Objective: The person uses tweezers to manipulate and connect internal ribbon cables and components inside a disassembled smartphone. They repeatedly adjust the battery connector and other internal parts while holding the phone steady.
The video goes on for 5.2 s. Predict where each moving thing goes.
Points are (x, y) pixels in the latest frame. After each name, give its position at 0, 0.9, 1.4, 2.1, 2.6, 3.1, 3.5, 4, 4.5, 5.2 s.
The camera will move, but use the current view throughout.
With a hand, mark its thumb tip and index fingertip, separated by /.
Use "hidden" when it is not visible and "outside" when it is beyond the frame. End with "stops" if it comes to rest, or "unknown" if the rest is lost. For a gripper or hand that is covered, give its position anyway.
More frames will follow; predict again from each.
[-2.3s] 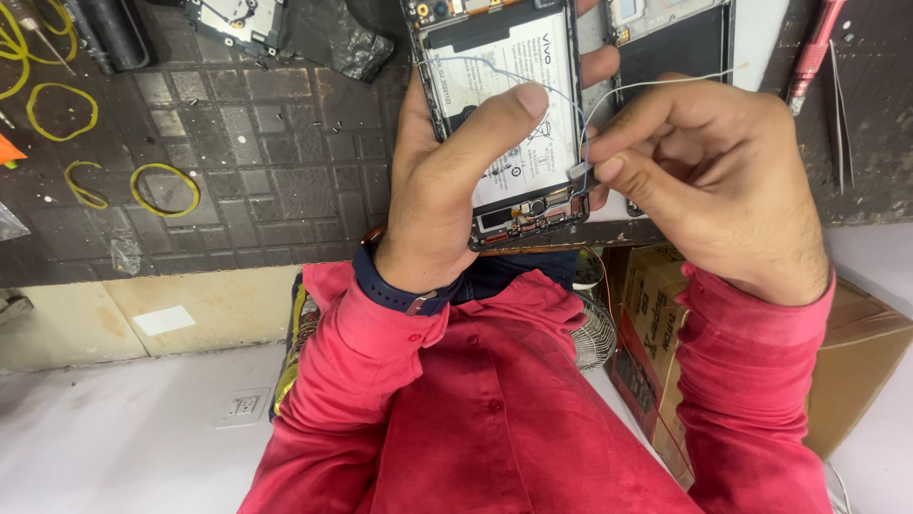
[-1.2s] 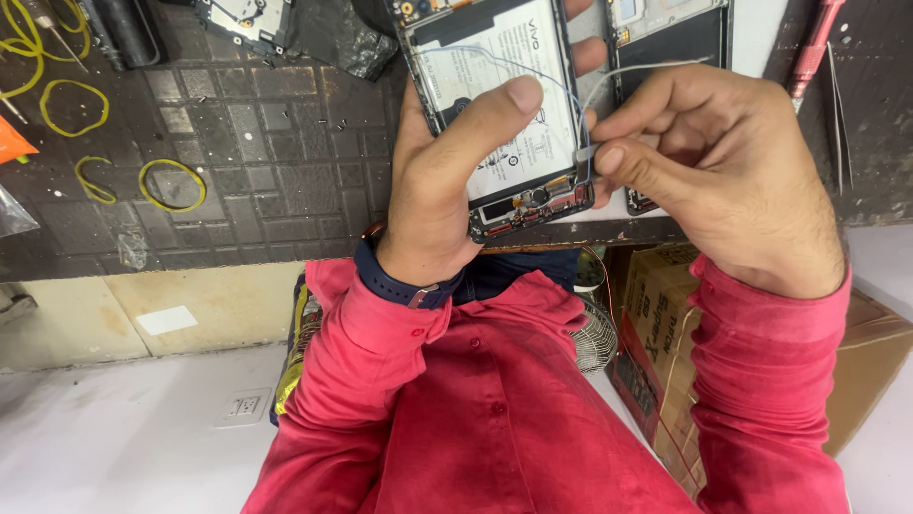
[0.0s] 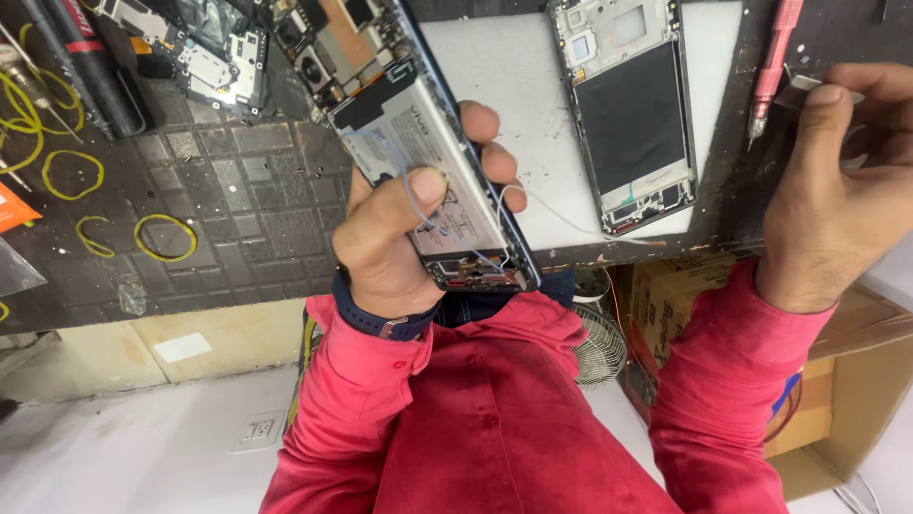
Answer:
opened vivo smartphone with white battery: (399, 128) (419, 124) (428, 119) (448, 119) (456, 122) (456, 119) (464, 117) (466, 117) (461, 108) (464, 102)
small flat metal blade: (816, 87) (791, 70) stops
small circuit board with blue and white antenna wires: (485, 277) (519, 261) (527, 252) (526, 256) (528, 257) (520, 252) (528, 252) (525, 251) (511, 249) (505, 254)
left hand: (429, 177)/(455, 121) (475, 183)/(498, 137) (477, 170)/(498, 114) (476, 158)/(498, 80) (483, 165)/(505, 76) (481, 168)/(508, 69) (494, 169)/(513, 71) (499, 172)/(508, 71) (493, 161)/(506, 63) (499, 158)/(501, 79)
right hand: (824, 127)/(825, 105) (554, 262)/(601, 238) (570, 243)/(590, 231) (582, 229)/(591, 214) (580, 229)/(606, 221) (542, 236)/(577, 212) (553, 223)/(577, 216) (541, 240)/(584, 201) (537, 240)/(538, 214) (534, 243)/(542, 222)

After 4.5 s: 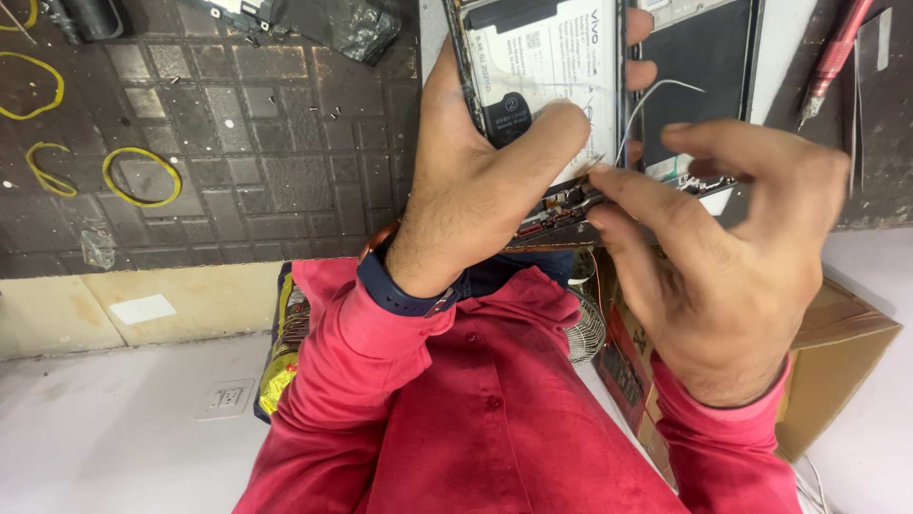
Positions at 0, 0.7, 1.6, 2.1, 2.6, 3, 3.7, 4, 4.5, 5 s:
opened vivo smartphone with white battery: (535, 46) (540, 38) (539, 34) (537, 31) (537, 31) (536, 28) (534, 45) (518, 52) (566, 90) (533, 208)
small circuit board with blue and white antenna wires: (568, 214) (567, 218) (574, 215) (578, 216) (578, 206) (577, 200) (653, 183) (808, 165) (847, 67) outside
left hand: (565, 111)/outside (571, 108)/(590, 12) (566, 106)/outside (565, 103)/outside (569, 94)/(602, 10) (566, 95)/(598, 24) (564, 102)/(592, 16) (556, 112)/(582, 12) (592, 235)/(601, 30) (692, 367)/(635, 70)
right hand: (593, 207)/(610, 176) (597, 208)/(621, 183) (601, 224)/(621, 182) (602, 210)/(620, 186) (604, 198)/(620, 180) (598, 193)/(613, 169) (641, 176)/(659, 168) (796, 178)/(798, 156) (845, 114)/(861, 96) outside

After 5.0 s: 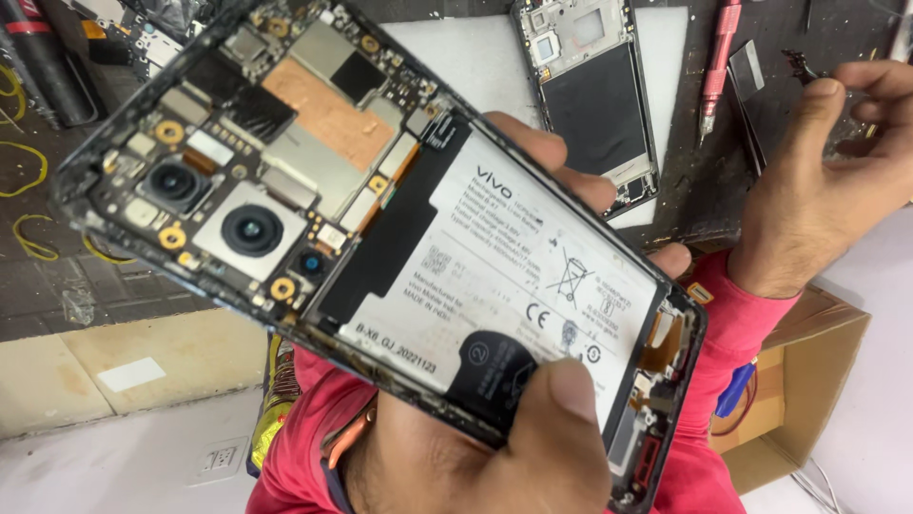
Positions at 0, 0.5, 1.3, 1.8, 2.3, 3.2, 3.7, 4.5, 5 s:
opened vivo smartphone with white battery: (414, 243) (425, 226) (436, 170) (435, 137) (433, 71) (436, 84) (449, 82) (438, 135) (441, 89)
small circuit board with blue and white antenna wires: (806, 71) (824, 73) outside outside outside outside outside outside hidden
left hand: (559, 362)/(481, 130) (532, 357)/(481, 199) (480, 216)/(454, 70) (457, 154)/(469, 30) (451, 85)/outside (452, 88)/outside (465, 94)/outside (467, 155)/(501, 54) (469, 128)/(508, 14)
right hand: (810, 115)/(828, 94) (824, 114)/(845, 103) outside outside outside outside outside outside outside

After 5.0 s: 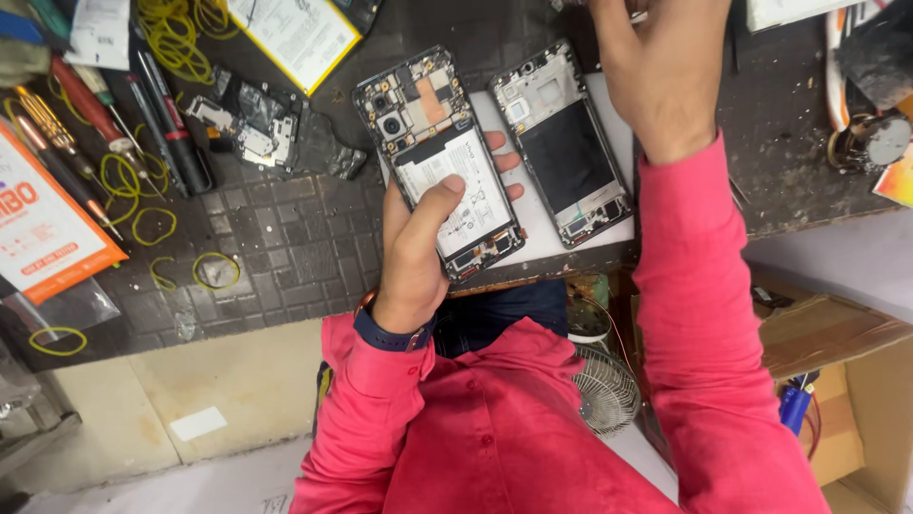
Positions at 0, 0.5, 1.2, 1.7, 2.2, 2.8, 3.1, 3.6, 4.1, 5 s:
left hand: (453, 179)/(470, 123) (445, 172)/(463, 118) (449, 184)/(469, 128) (442, 183)/(464, 128) (438, 184)/(464, 138) (441, 182)/(465, 136) (447, 185)/(460, 133) (450, 190)/(450, 132) (452, 191)/(449, 135) (448, 191)/(453, 139)

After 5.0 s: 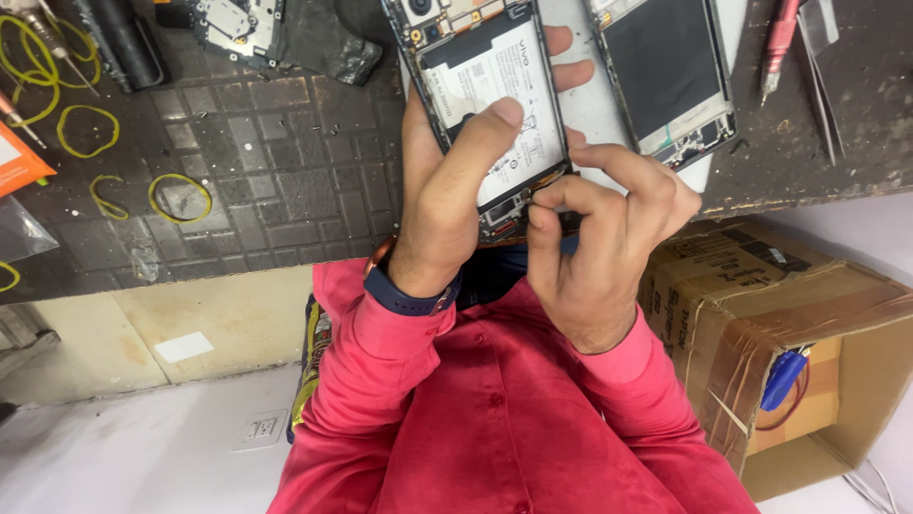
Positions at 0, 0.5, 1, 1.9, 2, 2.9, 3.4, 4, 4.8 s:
opened vivo smartphone with white battery: (482, 64) (479, 74) (474, 71) (422, 113) (418, 137) (435, 213) (431, 211) (444, 223) (427, 209)
metal tweezers: (823, 97) (823, 97) (848, 99) (816, 265) (779, 292) (765, 340) (769, 327) (729, 327) (716, 333)
tiny sensor module with flex connector: hidden hidden hidden hidden hidden (599, 227) (590, 230) (587, 241) (567, 228)
left hand: (500, 107)/(512, 29) (505, 110)/(532, 42) (493, 117)/(525, 33) (467, 157)/(461, 53) (478, 188)/(454, 79) (511, 264)/(444, 163) (512, 271)/(446, 164) (499, 288)/(445, 166) (480, 267)/(432, 155)
right hand: (534, 194)/(555, 188) (819, 167)/(866, 128) (832, 183)/(836, 172) (768, 238)/(790, 244) (719, 253)/(758, 258) (664, 291)/(711, 281) (651, 271)/(706, 264) (649, 299)/(690, 285) (615, 283)/(674, 270)

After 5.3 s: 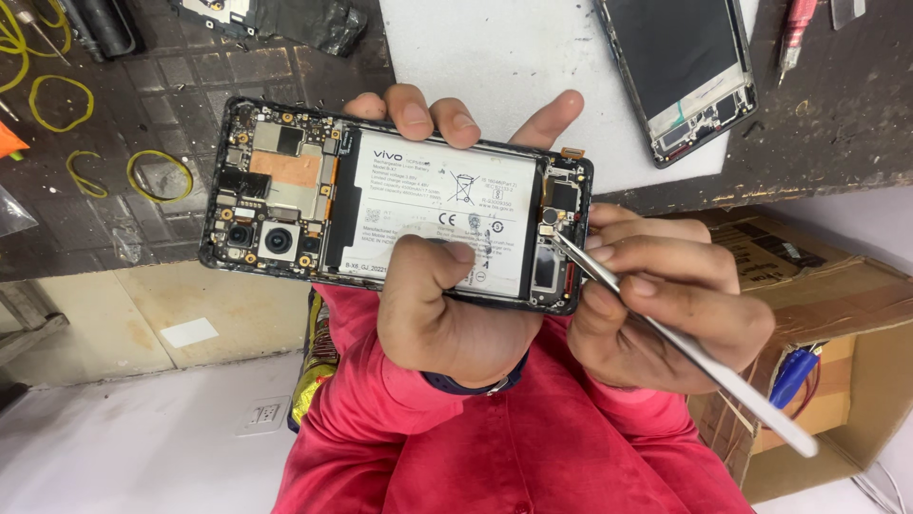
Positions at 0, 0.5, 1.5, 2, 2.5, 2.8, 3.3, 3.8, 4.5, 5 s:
opened vivo smartphone with white battery: (395, 204) (397, 200) (391, 183) (386, 179) (388, 168) (389, 163) (376, 168) (376, 170) (383, 167) (308, 200)
metal tweezers: (686, 344) (720, 331) (700, 334) (714, 319) (750, 299) (753, 305) (714, 321) (705, 300) (725, 244) (819, 79)
tiny sensor module with flex connector: (549, 220) (553, 218) (550, 217) (550, 218) (549, 224) (549, 224) (540, 223) (533, 223) (550, 210) (554, 71)
left hand: (459, 261)/(394, 140) (470, 266)/(396, 146) (468, 258)/(416, 129) (462, 252)/(413, 128) (469, 253)/(424, 123) (468, 250)/(425, 110) (457, 244)/(415, 104) (451, 237)/(405, 87) (457, 236)/(412, 93) (382, 251)/(313, 111)
right hand: (594, 289)/(662, 276) (605, 274)/(674, 256) (576, 267)/(618, 259) (582, 260)/(654, 244) (577, 240)/(641, 223) (573, 237)/(628, 229) (558, 258)/(610, 247) (559, 238)/(611, 235) (589, 216)/(623, 213) (595, 59)/(628, 55)

